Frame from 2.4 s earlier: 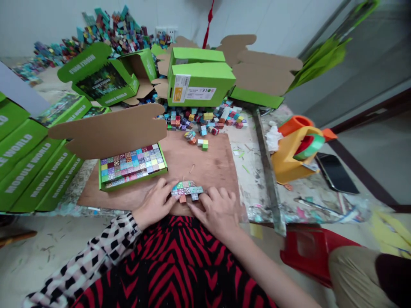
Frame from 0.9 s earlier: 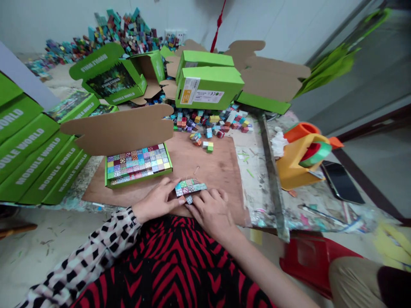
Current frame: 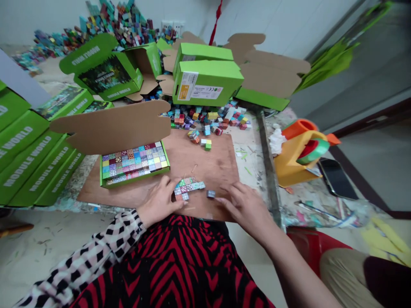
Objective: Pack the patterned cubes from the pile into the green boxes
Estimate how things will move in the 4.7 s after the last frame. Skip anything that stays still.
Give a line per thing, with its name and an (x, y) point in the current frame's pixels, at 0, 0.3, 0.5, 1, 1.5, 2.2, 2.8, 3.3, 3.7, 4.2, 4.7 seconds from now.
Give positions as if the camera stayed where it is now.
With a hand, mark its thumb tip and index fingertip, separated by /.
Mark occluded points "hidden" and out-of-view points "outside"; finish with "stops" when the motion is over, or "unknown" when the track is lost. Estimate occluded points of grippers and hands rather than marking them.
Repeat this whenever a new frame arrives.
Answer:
flat block of patterned cubes: (188, 187) (187, 189) (186, 190) (185, 193) (185, 193) (187, 196) (192, 196) (189, 196) (186, 195) (208, 191) (207, 190)
blue-grey patterned cube: (211, 194) (209, 198) (195, 202) (186, 201) (187, 200) hidden hidden hidden hidden hidden hidden
white, yellow and green cube cluster: (206, 144) (206, 144) (206, 144) (206, 144) (209, 148) (201, 202) (201, 204) (198, 200) (197, 200) hidden hidden
left hand: (184, 202)/(182, 179) (181, 200)/(182, 181) (178, 202)/(182, 183) (184, 206)/(181, 183) (184, 204)/(182, 185) (185, 206)/(183, 184) (195, 206)/(201, 201) (184, 206)/(186, 186) (177, 208)/(178, 183) (194, 199)/(202, 179) (191, 198)/(199, 174)
right hand: (218, 196)/(218, 190) (210, 201)/(207, 198) (199, 205)/(196, 200) (213, 178)/(208, 176) (206, 151)/(207, 145) (200, 210)/(198, 196) (200, 210)/(203, 210) (206, 185)/(203, 182) (200, 202)/(195, 179) (214, 198)/(208, 181) (216, 202)/(212, 175)

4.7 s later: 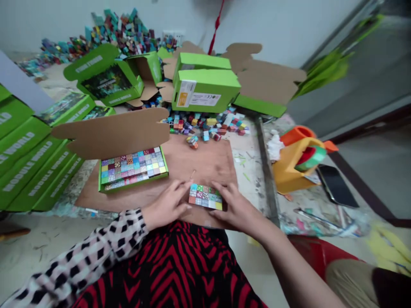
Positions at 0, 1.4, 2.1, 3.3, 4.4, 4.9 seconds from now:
flat block of patterned cubes: (205, 197) (218, 175) stops
strip of light blue cubes: (206, 135) (212, 136) (196, 194) (190, 195) (192, 204) (187, 204)
dark red patterned cube piece: (217, 137) (217, 137) (217, 137) (217, 133) (204, 207) hidden
left hand: (188, 205)/(197, 181) (179, 200)/(185, 194) (188, 196)/(194, 188) (189, 199)/(191, 192) (190, 214)/(193, 197) (182, 205)/(187, 205)
right hand: (214, 210)/(210, 181) (206, 140)/(204, 136) (198, 199)/(191, 188) (213, 133)/(217, 133) (202, 211)/(197, 196) (194, 207)/(191, 205)

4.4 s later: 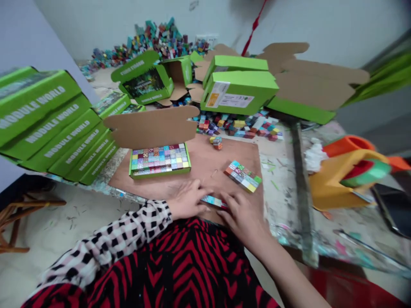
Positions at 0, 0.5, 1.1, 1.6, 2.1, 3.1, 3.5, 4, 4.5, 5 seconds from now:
strip of light blue cubes: (212, 201) (207, 200) (152, 169) (146, 169) (146, 169) (150, 169) (148, 170) (145, 169) (151, 166) (147, 168)
orange, teal and dark cube cluster: (216, 143) (216, 143) (216, 143) (216, 143) (216, 143) (216, 143) (216, 143) (216, 143) (215, 142) (207, 186)
left hand: (208, 210)/(213, 195) (202, 200)/(206, 201) (144, 171)/(152, 167) (140, 172)/(145, 169) (138, 173)/(141, 166) (139, 173)/(137, 172) (137, 172)/(137, 174) (136, 170)/(134, 169) (148, 177)/(153, 168) (191, 193)/(199, 181)
right hand: (221, 210)/(217, 194) (213, 204)/(210, 202) (158, 170)/(157, 169) (151, 173)/(149, 168) (157, 172)/(157, 170) (161, 171)/(161, 166) (163, 173)/(159, 169) (158, 175)/(153, 167) (212, 142)/(215, 136) (208, 191)/(201, 179)

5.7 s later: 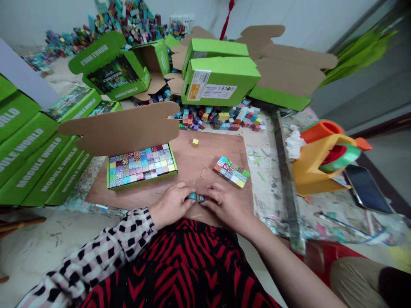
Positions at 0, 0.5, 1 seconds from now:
orange, teal and dark cube cluster: (196, 198) (204, 200) (189, 198)
left hand: (192, 200)/(197, 198) (197, 204)/(195, 204) (182, 202)/(186, 196)
right hand: (203, 201)/(200, 201) (210, 203)/(210, 203) (199, 202)/(195, 193)

